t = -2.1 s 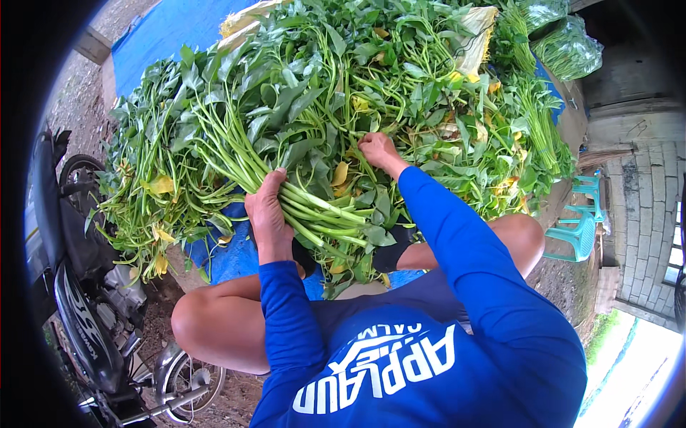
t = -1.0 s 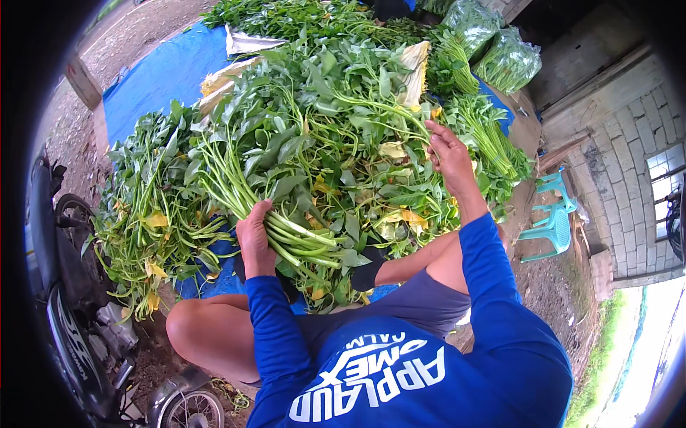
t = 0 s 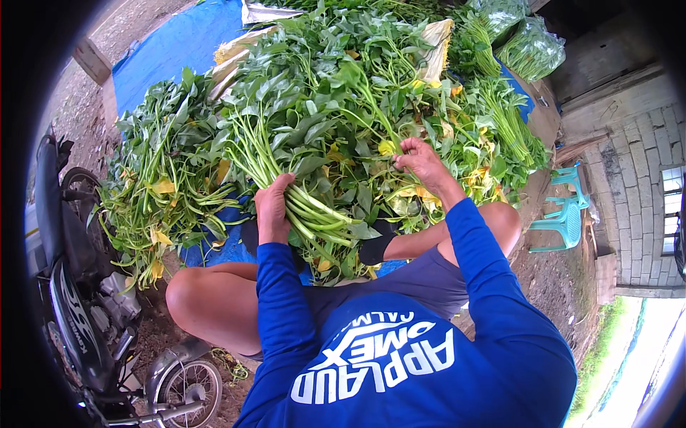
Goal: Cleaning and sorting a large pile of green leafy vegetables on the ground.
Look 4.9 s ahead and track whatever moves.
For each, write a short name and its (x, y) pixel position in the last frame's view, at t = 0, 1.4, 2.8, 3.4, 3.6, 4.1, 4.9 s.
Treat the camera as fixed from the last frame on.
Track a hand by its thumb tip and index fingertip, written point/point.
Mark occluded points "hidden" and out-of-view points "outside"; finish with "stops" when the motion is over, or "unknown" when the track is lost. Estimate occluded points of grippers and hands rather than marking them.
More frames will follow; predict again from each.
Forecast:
bunch of water spinach: (268, 171) (285, 168) (292, 170) (292, 168) (294, 167) (298, 180) (298, 161)
long water spinach stem: (381, 120) (389, 124) (380, 130) (406, 89) (373, 102) (315, 175) hidden
small yellow leaf: (387, 148) (269, 213) stops
left hand: (288, 173)/(291, 177) (308, 173)/(309, 179) (314, 178)/(315, 182) (319, 177)/(317, 179) (324, 178)/(322, 180) (318, 188)/(320, 187) (325, 180)/(318, 174)
right hand: (395, 157)/(396, 148) (396, 138)/(390, 140) (389, 154)/(391, 139) (414, 115)/(418, 105) (381, 122)/(385, 112) (328, 187)/(325, 178) (305, 148)/(306, 150)

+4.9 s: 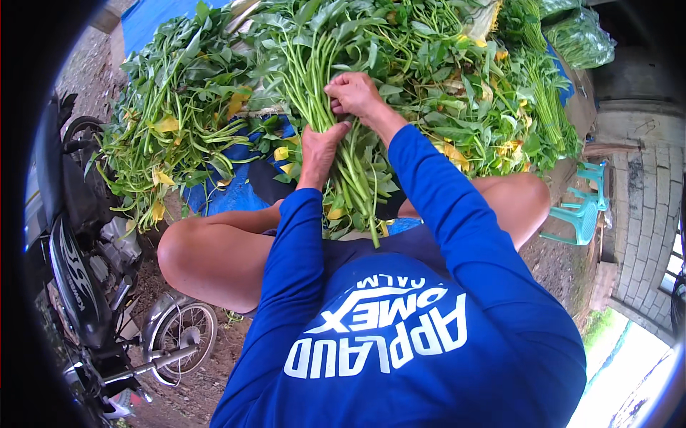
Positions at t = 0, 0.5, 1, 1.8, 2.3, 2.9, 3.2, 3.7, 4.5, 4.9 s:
bunch of water spinach: (317, 102) (290, 102) (286, 102) (274, 89) (280, 95) (289, 98) (300, 97) (303, 100) (287, 109) (275, 108)
green leaf with stalk: hidden hidden hidden (366, 78) (433, 109) (441, 95) (378, 57) (329, 59) (276, 243) (403, 121)
left hand: (346, 125)/(338, 118) (318, 109)/(314, 108) (312, 106)/(303, 99) (301, 101)/(303, 102) (308, 110)/(310, 113) (307, 106)/(315, 112) (312, 108)/(325, 113) (323, 110)/(326, 115) (304, 108)/(307, 114) (291, 104)/(294, 111)
right hand: (326, 89)/(327, 91) (363, 197)/(368, 202) (389, 182)/(390, 194) (346, 132)/(352, 133) (378, 160)/(368, 156) (412, 152)/(405, 154) (363, 121)/(369, 118) (342, 139)/(350, 136) (337, 237)/(337, 227) (464, 149)/(462, 142)

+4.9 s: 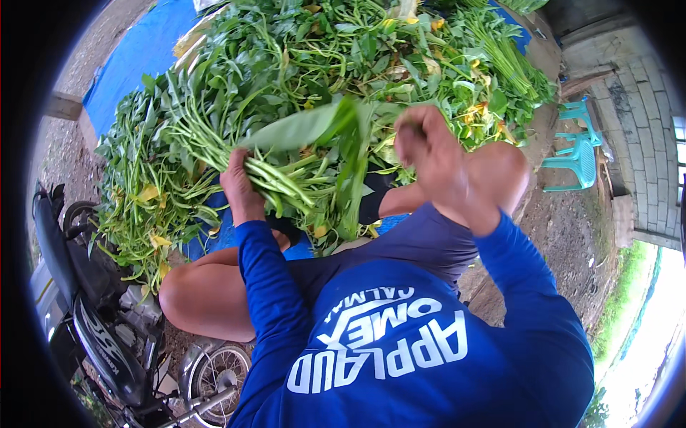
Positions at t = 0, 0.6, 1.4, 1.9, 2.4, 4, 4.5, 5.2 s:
bunch of water spinach: (230, 150) (261, 135) (260, 131) (251, 138) (185, 162) (233, 140) (256, 139) (268, 147)
leafy water spinach stem: hidden hidden hidden hidden hidden (310, 12) (318, 23) (280, 148)
left hand: (243, 142)/(249, 147) (274, 139)/(275, 144) (272, 138)/(281, 133) (270, 143)/(272, 145) (201, 156)/(197, 160) (257, 142)/(246, 143) (284, 139)/(271, 140) (286, 157)/(287, 160)
right hand: (403, 132)/(400, 125) (386, 165)/(399, 161) (286, 129)/(276, 124) (315, 168)/(318, 165) (376, 130)/(373, 117) (332, 42)/(329, 25) (351, 62)/(341, 47) (296, 174)/(293, 169)

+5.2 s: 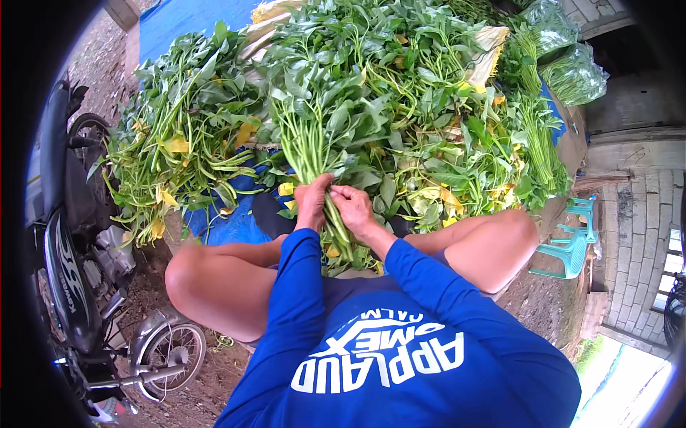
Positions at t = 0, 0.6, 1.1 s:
bunch of water spinach: (313, 155) (268, 139) (279, 142)
leafy water spinach stem: hidden (364, 67) (380, 71)
left hand: (328, 172)/(326, 174) (288, 148)/(283, 147) (301, 153)/(294, 150)
right hand: (332, 192)/(329, 185) (373, 92)/(375, 92) (386, 83)/(385, 77)

